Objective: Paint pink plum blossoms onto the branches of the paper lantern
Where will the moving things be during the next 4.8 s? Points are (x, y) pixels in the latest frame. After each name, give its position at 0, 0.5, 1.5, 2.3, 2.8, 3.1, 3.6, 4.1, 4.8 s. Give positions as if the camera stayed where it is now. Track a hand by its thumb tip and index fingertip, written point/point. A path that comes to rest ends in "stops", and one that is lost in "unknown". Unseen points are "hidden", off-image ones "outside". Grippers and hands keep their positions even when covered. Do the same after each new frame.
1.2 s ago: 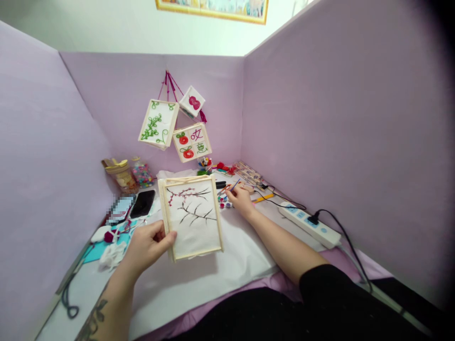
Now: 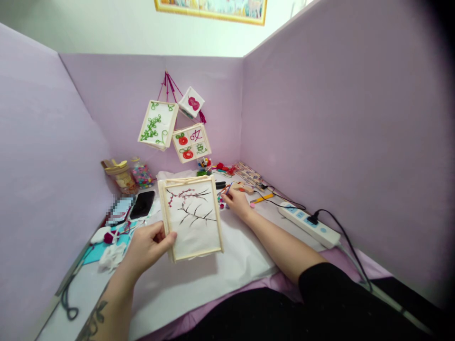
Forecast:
wood-framed paper lantern with plum branches: (191, 219) (191, 218) (190, 219) (191, 218) (195, 218) (194, 219) (192, 223) (196, 225) (197, 226)
thin blue paintbrush: (228, 190) (230, 190) (225, 192) (237, 185) (246, 181) (247, 179) (233, 191) (245, 196) (245, 218)
left hand: (173, 232)/(158, 245) (173, 232)/(158, 246) (173, 232)/(158, 245) (173, 232)/(158, 245) (176, 231)/(162, 244) (177, 233)/(162, 246) (174, 238)/(158, 253) (175, 241)/(160, 254) (176, 243)/(160, 256)
right hand: (222, 195)/(226, 200) (224, 193)/(226, 198) (221, 196)/(224, 200) (231, 185)/(233, 189) (248, 174)/(245, 180) (240, 180)/(243, 178) (213, 190)/(216, 188) (225, 197)/(223, 197) (217, 208)/(212, 208)

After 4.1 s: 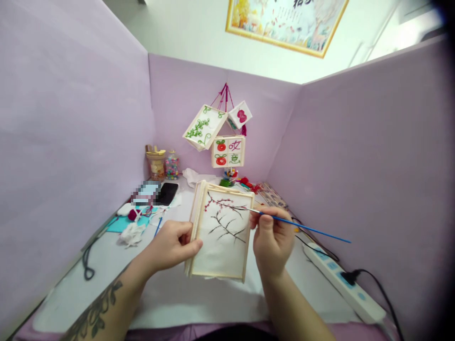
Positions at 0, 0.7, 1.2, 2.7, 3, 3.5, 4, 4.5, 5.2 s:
thin blue paintbrush: (290, 223) (286, 246) (285, 247) (282, 241) stops
right hand: (265, 216)/(261, 214) (253, 223)/(250, 222) stops

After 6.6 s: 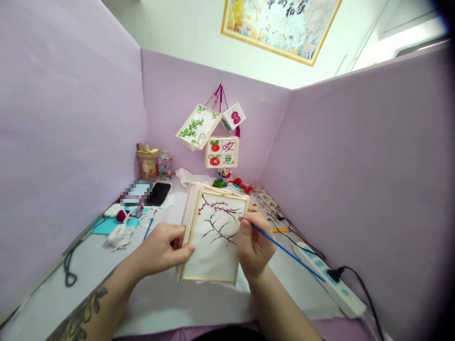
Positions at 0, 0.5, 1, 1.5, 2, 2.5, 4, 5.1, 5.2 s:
thin blue paintbrush: (274, 242) (275, 241) (285, 247) (276, 248) (273, 249) (273, 247) (270, 246) stops
right hand: (244, 222)/(241, 220) (244, 222)/(242, 221) (253, 225)/(251, 219) (244, 226)/(240, 227) (243, 226)/(238, 226) stops

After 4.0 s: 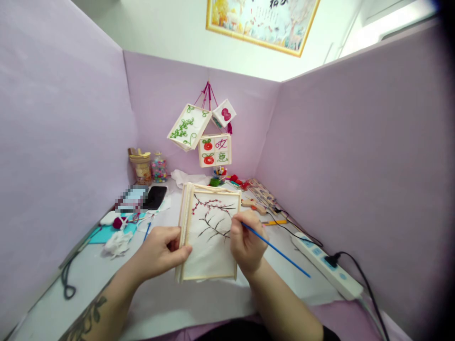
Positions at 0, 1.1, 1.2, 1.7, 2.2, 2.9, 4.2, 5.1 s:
thin blue paintbrush: (264, 241) (264, 239) (264, 239) (264, 240) (267, 240) (266, 240) (263, 239) (278, 234)
right hand: (237, 220)/(232, 222) (237, 221)/(231, 222) (237, 220)/(232, 222) (237, 220)/(233, 221) (238, 222)/(234, 223) (238, 220)/(234, 222) (237, 220)/(232, 221) (245, 220)/(242, 218)

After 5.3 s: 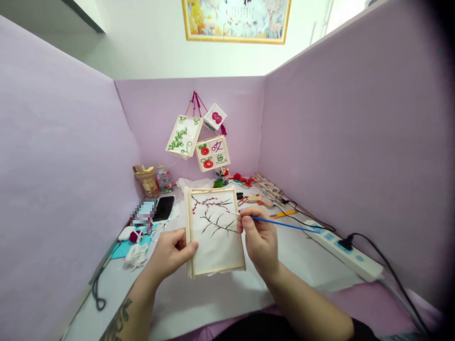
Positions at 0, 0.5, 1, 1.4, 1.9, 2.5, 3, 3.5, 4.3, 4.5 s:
thin blue paintbrush: (274, 223) (276, 228) (274, 229) (272, 230) (268, 228) (267, 228) stops

